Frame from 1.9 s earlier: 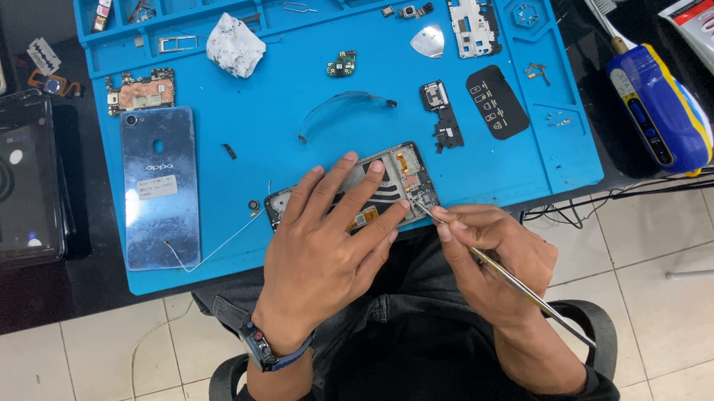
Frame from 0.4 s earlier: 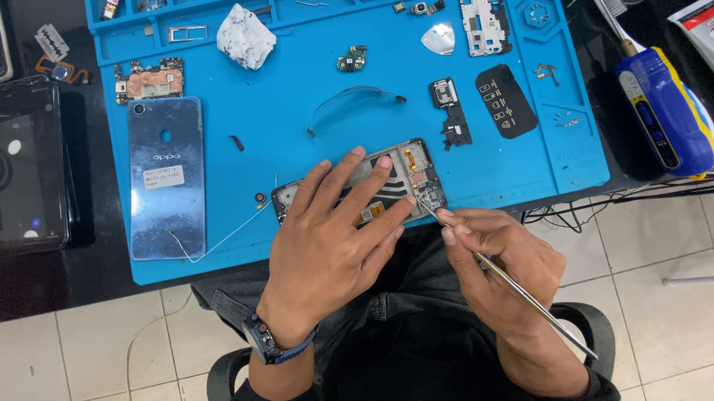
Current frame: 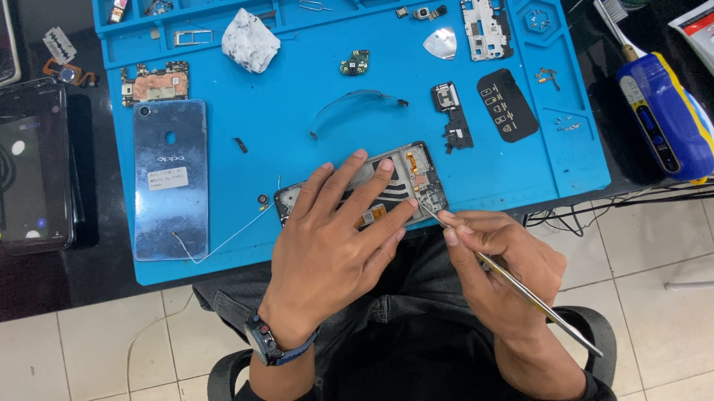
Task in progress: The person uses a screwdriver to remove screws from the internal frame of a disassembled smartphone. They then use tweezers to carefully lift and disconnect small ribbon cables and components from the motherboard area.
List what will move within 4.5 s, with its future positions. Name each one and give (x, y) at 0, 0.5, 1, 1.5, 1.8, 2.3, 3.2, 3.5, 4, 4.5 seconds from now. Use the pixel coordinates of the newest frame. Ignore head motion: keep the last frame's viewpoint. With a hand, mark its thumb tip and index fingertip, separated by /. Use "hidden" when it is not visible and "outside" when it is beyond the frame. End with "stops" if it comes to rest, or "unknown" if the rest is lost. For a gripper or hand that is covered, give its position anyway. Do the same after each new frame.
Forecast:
smartphone internal frame: (363, 196) (363, 195) (363, 195) (362, 195) (363, 193) (363, 192) (362, 194) (361, 196) (394, 217) (413, 224)
long metal tweezers: (512, 280) (513, 279) (512, 282) (490, 292) (503, 285) (505, 281) (501, 289) (515, 283) (540, 266) (508, 259)
left hand: (403, 229)/(412, 203) (403, 230)/(412, 203) (404, 230)/(412, 202) (403, 230)/(414, 201) (403, 229)/(413, 200) (404, 229)/(413, 200) (403, 229)/(412, 201) (402, 233)/(411, 203) (455, 237)/(434, 183) (447, 262)/(424, 198)
right hand: (449, 227)/(459, 237) (450, 223)/(461, 232) (450, 227)/(461, 237) (443, 229)/(455, 251) (447, 226)/(457, 241) (448, 222)/(459, 237) (446, 221)/(457, 242) (449, 221)/(467, 239) (477, 211)/(489, 213) (459, 204)/(477, 220)

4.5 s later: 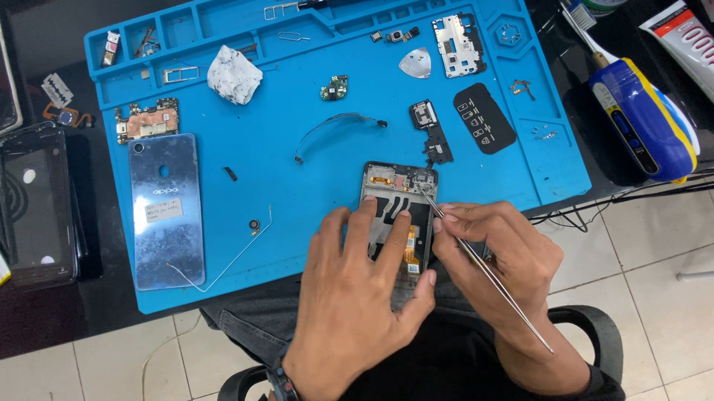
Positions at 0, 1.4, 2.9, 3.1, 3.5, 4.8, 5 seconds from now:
long metal tweezers: (486, 271) (491, 265) (491, 263) (490, 262) (495, 262) stops

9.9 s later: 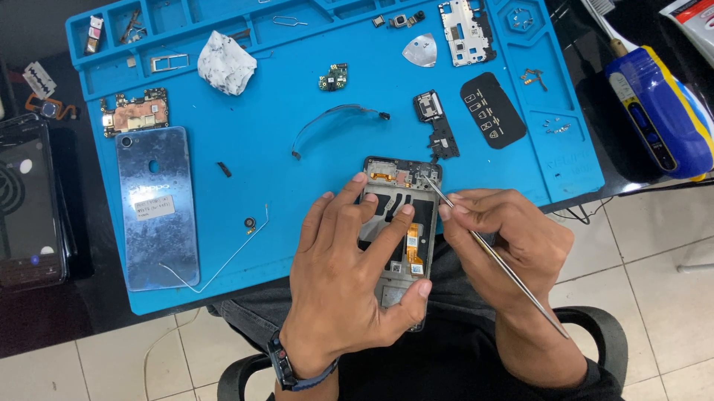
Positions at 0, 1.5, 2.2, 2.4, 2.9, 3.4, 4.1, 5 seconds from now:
long metal tweezers: (496, 257) (513, 266) (511, 259) (508, 260) (511, 255) stops
left hand: (428, 282)/(410, 211) (416, 171)/(418, 173) (404, 226)/(392, 233) (404, 226)/(392, 231) (404, 224)/(397, 220) stops

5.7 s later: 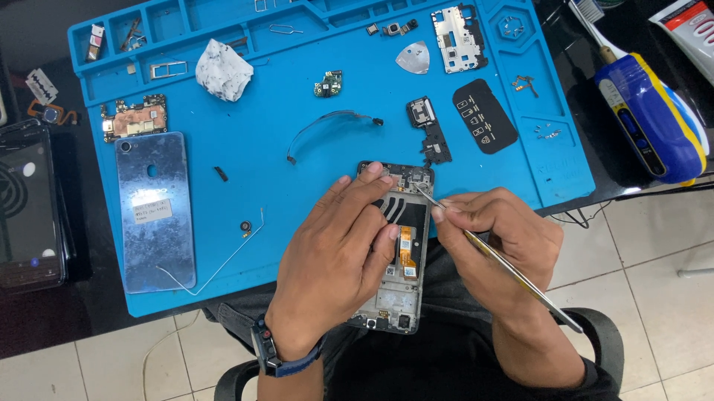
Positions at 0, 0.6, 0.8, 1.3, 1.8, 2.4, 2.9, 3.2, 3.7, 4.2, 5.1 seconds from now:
long metal tweezers: (499, 260) (494, 263) (491, 264) (516, 248) (515, 253) (515, 249) (514, 250) (515, 248) (518, 247) stops
right hand: (436, 206)/(455, 226) (430, 216)/(452, 227) (429, 215)/(450, 227) (441, 197)/(454, 207) (441, 204)/(458, 222) (440, 207)/(461, 225) stops

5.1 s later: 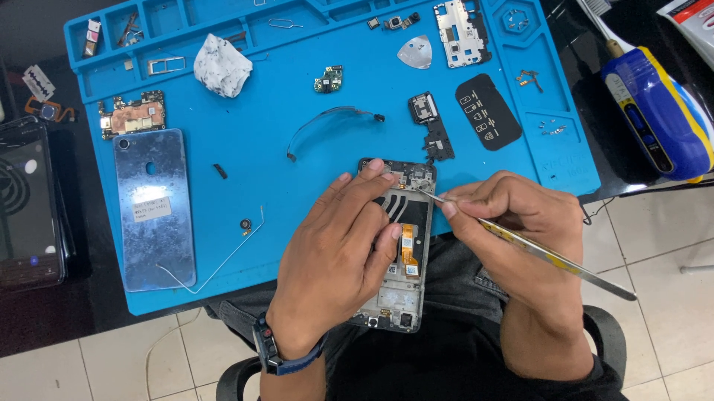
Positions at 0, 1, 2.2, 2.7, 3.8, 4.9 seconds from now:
right hand: (443, 202)/(468, 222) (439, 202)/(460, 218) (441, 203)/(461, 219) (444, 202)/(470, 217) (441, 197)/(460, 210) (440, 204)/(459, 217)

